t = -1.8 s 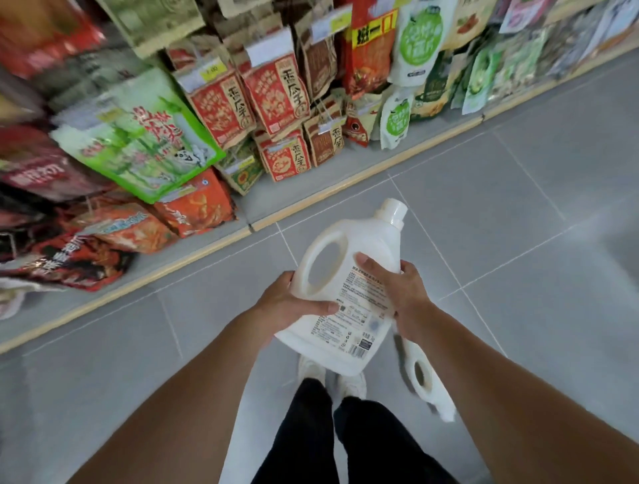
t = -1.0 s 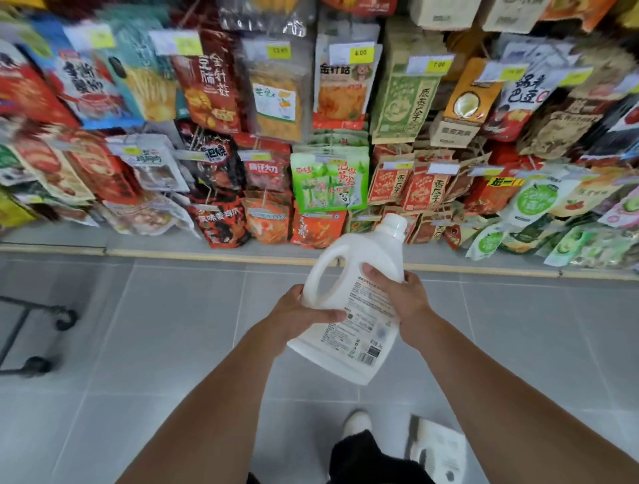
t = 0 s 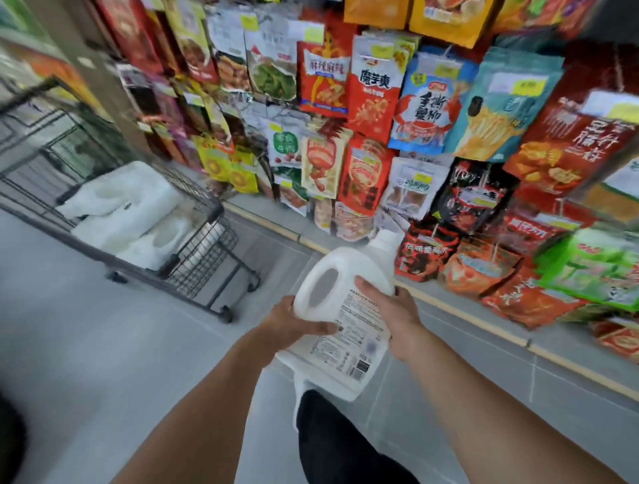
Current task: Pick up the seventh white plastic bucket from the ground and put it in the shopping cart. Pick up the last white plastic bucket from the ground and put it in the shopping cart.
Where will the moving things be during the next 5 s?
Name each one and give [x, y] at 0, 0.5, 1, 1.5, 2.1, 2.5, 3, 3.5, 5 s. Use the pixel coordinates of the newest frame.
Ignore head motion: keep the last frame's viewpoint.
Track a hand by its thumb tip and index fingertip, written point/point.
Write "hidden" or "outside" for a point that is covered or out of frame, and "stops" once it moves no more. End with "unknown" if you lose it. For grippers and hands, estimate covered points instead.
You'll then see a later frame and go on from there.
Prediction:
white plastic detergent jug: [342, 317] [238, 234] [160, 199] [90, 185] [79, 180] [85, 179] [80, 178] [80, 178] hidden
left hand: [339, 330]/[316, 308] [224, 237]/[216, 230] [140, 196]/[136, 191] [56, 168]/[75, 178] [60, 166]/[60, 171] [65, 166]/[55, 169] [80, 149]/[85, 156] [140, 166]/[146, 174] [611, 431]/[615, 441]
right hand: [352, 280]/[368, 287] [231, 195]/[259, 210] [148, 159]/[186, 180] [84, 148]/[118, 170] [69, 144]/[104, 168] [76, 153]/[104, 167] [129, 153]/[127, 153] [203, 188]/[202, 189] outside

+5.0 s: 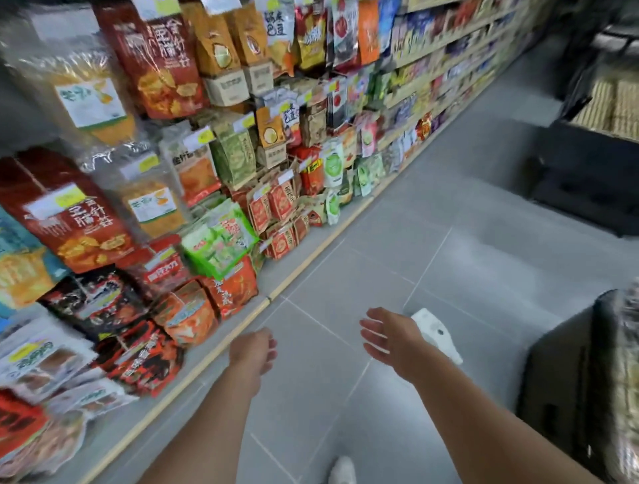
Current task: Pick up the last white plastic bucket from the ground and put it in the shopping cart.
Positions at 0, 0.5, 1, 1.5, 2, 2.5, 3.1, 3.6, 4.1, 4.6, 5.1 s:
white plastic detergent jug: [435, 335] [435, 335] [435, 335] [435, 335] [429, 329] [429, 327] [444, 250] [461, 165] [411, 171] [281, 317] outside
left hand: [270, 336]/[273, 338] [350, 271]/[353, 272] [435, 237]/[435, 236] [435, 292]/[434, 293] [425, 323]/[420, 331] [424, 320]/[418, 327] [434, 242]/[423, 249] [446, 152]/[425, 168] [381, 158]/[379, 176] [229, 305]/[236, 335] outside
right hand: [367, 314]/[363, 318] [426, 260]/[423, 266] [473, 239]/[469, 244] [462, 284]/[462, 287] [432, 322]/[440, 326] [429, 319]/[431, 321] [448, 241]/[446, 248] [460, 151]/[450, 167] [398, 149]/[384, 168] [256, 283]/[254, 301] outside

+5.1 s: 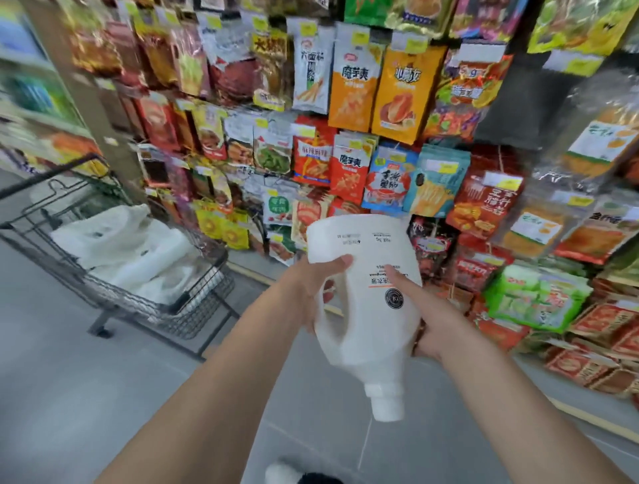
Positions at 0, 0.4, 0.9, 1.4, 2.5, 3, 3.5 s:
white plastic detergent jug: [366, 299] [220, 265] [132, 228] [117, 218] [139, 230] [135, 226] [123, 217]
left hand: [355, 257]/[343, 268] [216, 235]/[211, 240] [136, 202]/[138, 210] [128, 198]/[132, 207] [144, 221]/[144, 226] [141, 217]/[139, 225] [130, 195]/[133, 197]
right hand: [379, 269]/[377, 284] [235, 242]/[244, 262] [150, 211]/[162, 230] [131, 208]/[145, 227] [146, 217]/[159, 236] [141, 220]/[157, 232] [158, 211]/[165, 221]

